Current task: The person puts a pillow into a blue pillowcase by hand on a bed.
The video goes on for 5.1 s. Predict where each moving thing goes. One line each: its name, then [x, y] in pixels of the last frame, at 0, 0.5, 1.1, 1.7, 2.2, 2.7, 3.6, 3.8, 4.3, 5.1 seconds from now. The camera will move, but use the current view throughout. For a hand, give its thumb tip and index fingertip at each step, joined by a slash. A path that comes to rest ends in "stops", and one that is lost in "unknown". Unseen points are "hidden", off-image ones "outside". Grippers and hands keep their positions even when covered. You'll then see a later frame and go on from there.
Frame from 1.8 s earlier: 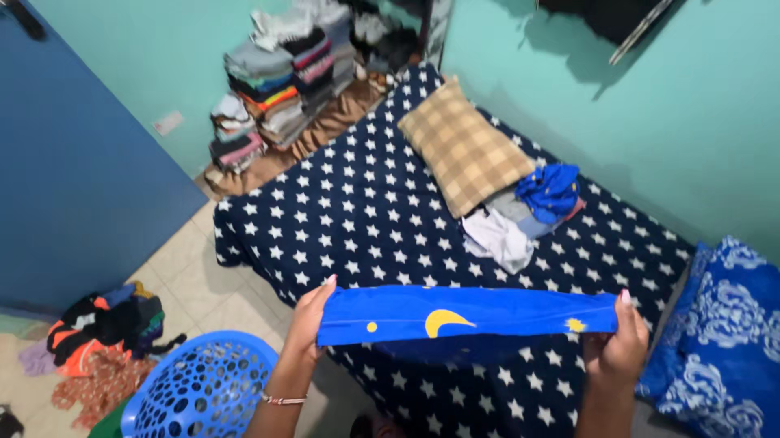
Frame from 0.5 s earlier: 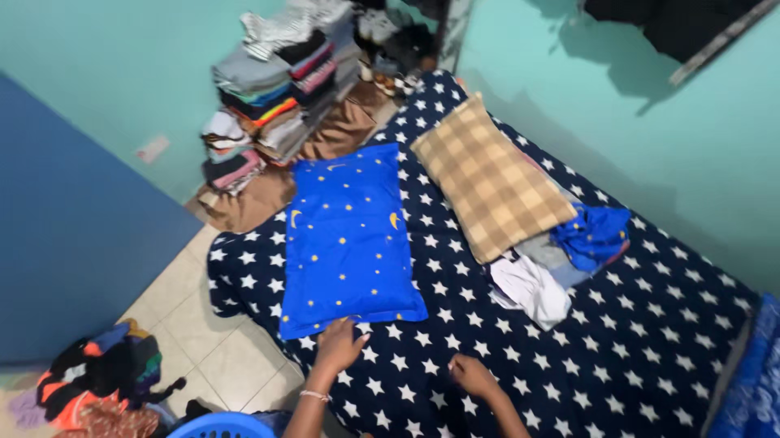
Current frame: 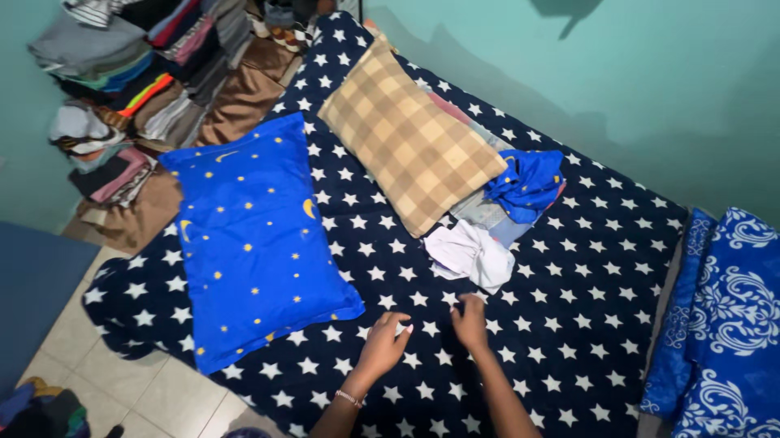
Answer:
white and purple cloth: [470, 255] [470, 255] [427, 280] [306, 205] stops
empty blue moon-and-star pillowcase: [528, 183] [528, 183] [528, 183] [528, 183] [503, 186] [469, 266] [514, 265] [514, 265] [514, 265] [467, 327]
beige checked pillow: [409, 137] [409, 137] [409, 137] [409, 137] [409, 137] [409, 137] [414, 128] [401, 140] [381, 289] [363, 323]
left hand: [410, 329]/[407, 319] [398, 297]/[395, 301] [407, 295]/[403, 295] [373, 252]/[343, 245] [402, 277]/[399, 274] [438, 327]/[441, 315] [359, 278]/[361, 268] [346, 287]/[347, 277] [361, 321]/[364, 312] [429, 399]/[426, 366]
right hand: [452, 307]/[462, 293] [404, 294]/[401, 292] [417, 313]/[409, 305] [478, 244]/[484, 231] [448, 244]/[443, 239] [495, 287]/[491, 288] [411, 216]/[409, 220] [411, 226]/[404, 235] [412, 338]/[411, 347] [448, 381]/[437, 376]

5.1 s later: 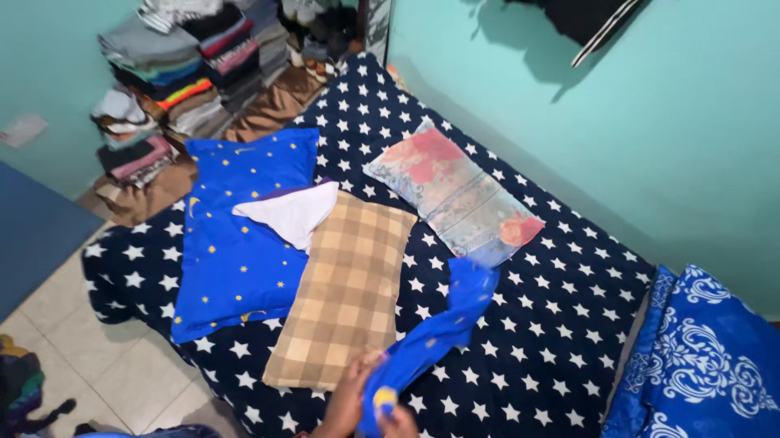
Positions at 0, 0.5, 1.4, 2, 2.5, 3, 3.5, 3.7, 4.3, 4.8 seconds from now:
empty blue moon-and-star pillowcase: [427, 343] [404, 365] [351, 377] [352, 379] [360, 369] [344, 401] [332, 398] [303, 394] [400, 371] [377, 364]
left hand: [374, 389]/[376, 358] [367, 357]/[387, 324] [281, 381]/[301, 369] [272, 395]/[279, 396] [258, 429]/[231, 390] [271, 437]/outside [283, 408]/[291, 407] [277, 395]/[289, 388] [318, 389]/[301, 386] [298, 333]/[306, 335]
right hand: [395, 379]/[387, 375] [421, 407]/[413, 384] [389, 386]/[385, 374] [391, 399]/[381, 381] [438, 406]/[431, 384] outside/[331, 410] [317, 430]/[328, 410] [288, 437]/[294, 400] outside/[429, 416] outside

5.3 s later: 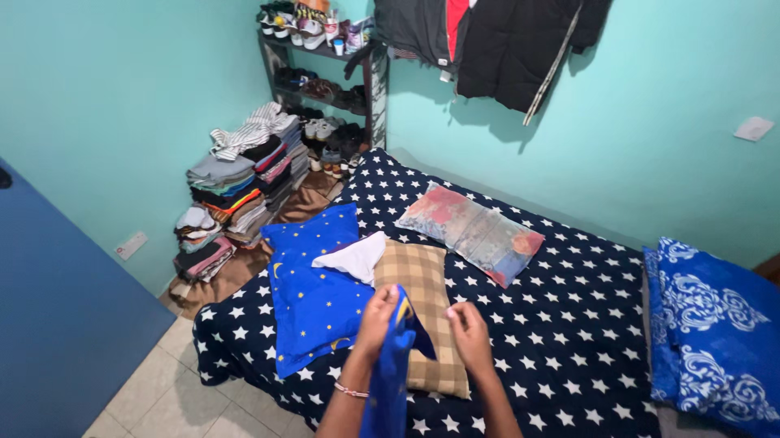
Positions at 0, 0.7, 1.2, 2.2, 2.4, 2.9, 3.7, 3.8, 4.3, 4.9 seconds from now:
empty blue moon-and-star pillowcase: [392, 363] [422, 345] [456, 330] [456, 361] [454, 361] [422, 365] [454, 338] [447, 337] [430, 358] [417, 345]
left hand: [396, 290]/[406, 295] [356, 323]/[359, 309] [383, 294]/[380, 289] [443, 323]/[439, 325] [441, 317]/[438, 325] [418, 302]/[410, 317] [387, 306]/[397, 302] [403, 307]/[414, 304] [389, 317]/[394, 310] [379, 309]/[370, 293]
right hand: [440, 313]/[442, 308] [522, 285]/[518, 279] [511, 289]/[528, 268] [476, 306]/[477, 290] [476, 303]/[471, 292] [430, 324]/[428, 324] [544, 292]/[539, 301] [510, 302]/[525, 292] [477, 316]/[471, 299] [454, 321]/[445, 316]

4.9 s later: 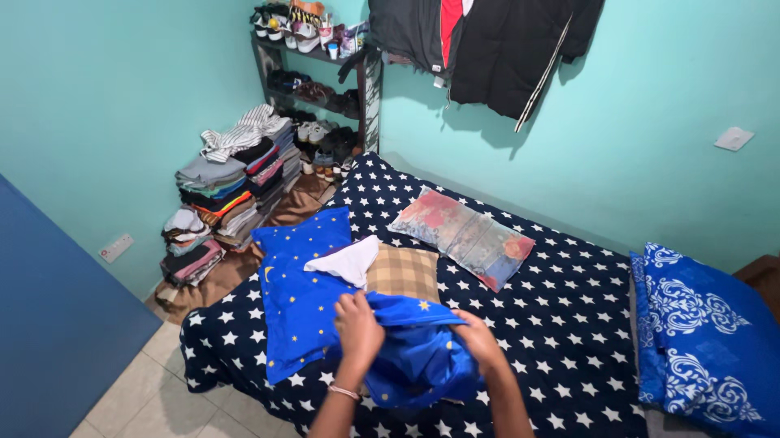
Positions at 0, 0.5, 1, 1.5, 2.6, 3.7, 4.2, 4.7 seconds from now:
empty blue moon-and-star pillowcase: [412, 349] [437, 368] [452, 340] [412, 324] [435, 347] [434, 356] [399, 363] [441, 372]
left hand: [373, 314]/[365, 298] [432, 339]/[415, 329] [378, 312]/[385, 297] [395, 294]/[412, 280] [361, 301]/[365, 304] [404, 326]/[411, 321] [391, 297]/[401, 297] [432, 340]/[434, 335]
right hand: [449, 324]/[440, 319] [458, 307]/[446, 309] [536, 316]/[523, 314] [434, 321]/[436, 324] [530, 323]/[514, 324] [469, 308]/[457, 307] [433, 330]/[430, 332] [459, 320]/[446, 320]

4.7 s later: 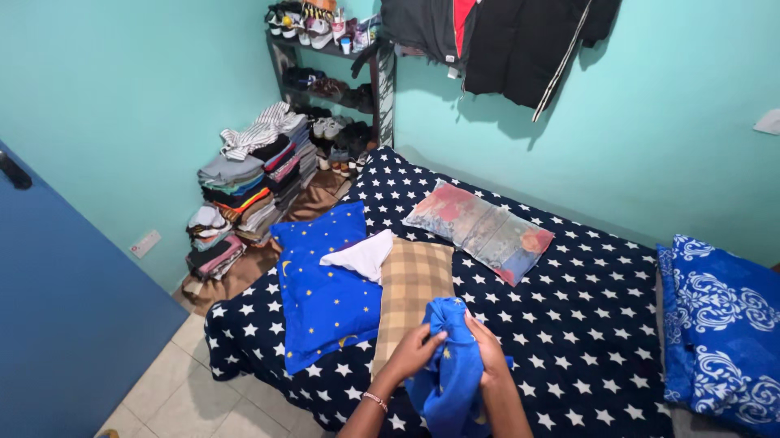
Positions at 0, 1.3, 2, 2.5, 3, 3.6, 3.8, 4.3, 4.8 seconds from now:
empty blue moon-and-star pillowcase: [450, 369] [423, 358] [431, 356] [430, 348] [432, 355] [433, 368] [433, 369] [425, 366] [423, 370]
left hand: [441, 337]/[443, 331] [389, 302]/[393, 301] [413, 292]/[417, 312] [395, 292]/[404, 301] [408, 304]/[419, 302] [424, 309]/[431, 315] [417, 309]/[422, 314] [405, 308]/[414, 306] [410, 311]/[418, 311]
right hand: [468, 317]/[455, 317] [471, 309]/[452, 304] [446, 321]/[452, 332] [491, 305]/[471, 305] [466, 314]/[448, 318] [449, 325]/[442, 320] [450, 320]/[449, 329] [441, 317]/[436, 326] [436, 322]/[432, 328]

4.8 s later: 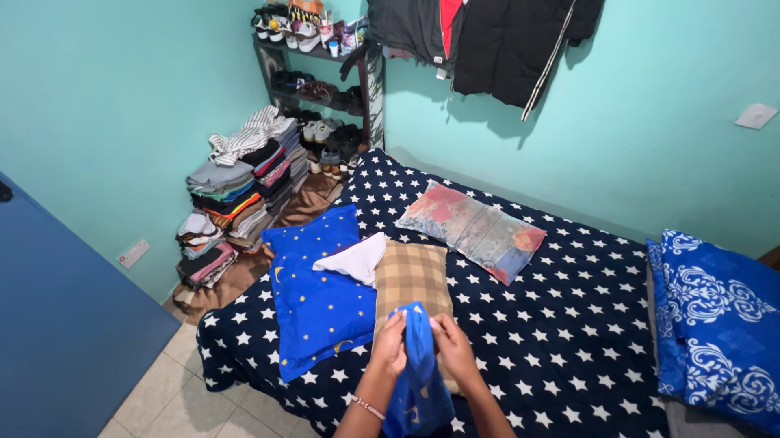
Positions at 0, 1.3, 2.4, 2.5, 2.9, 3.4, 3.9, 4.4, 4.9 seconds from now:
empty blue moon-and-star pillowcase: [419, 371] [429, 370] [450, 359] [429, 372] [431, 356] [421, 370] [417, 373] [416, 378] [428, 376]
left hand: [405, 313]/[414, 312] [413, 317]/[423, 316] [418, 298]/[429, 295] [422, 300]/[434, 298] [422, 312]/[423, 323] [407, 308]/[415, 316] [394, 306]/[398, 312] [406, 314]/[404, 320] [426, 315]/[426, 329]
right hand: [431, 323]/[427, 329] [450, 321]/[439, 321] [483, 303]/[480, 309] [436, 331]/[441, 328] [459, 312]/[448, 318] [447, 320]/[439, 322] [445, 323]/[438, 322] [452, 320]/[445, 317] [444, 321]/[438, 319]

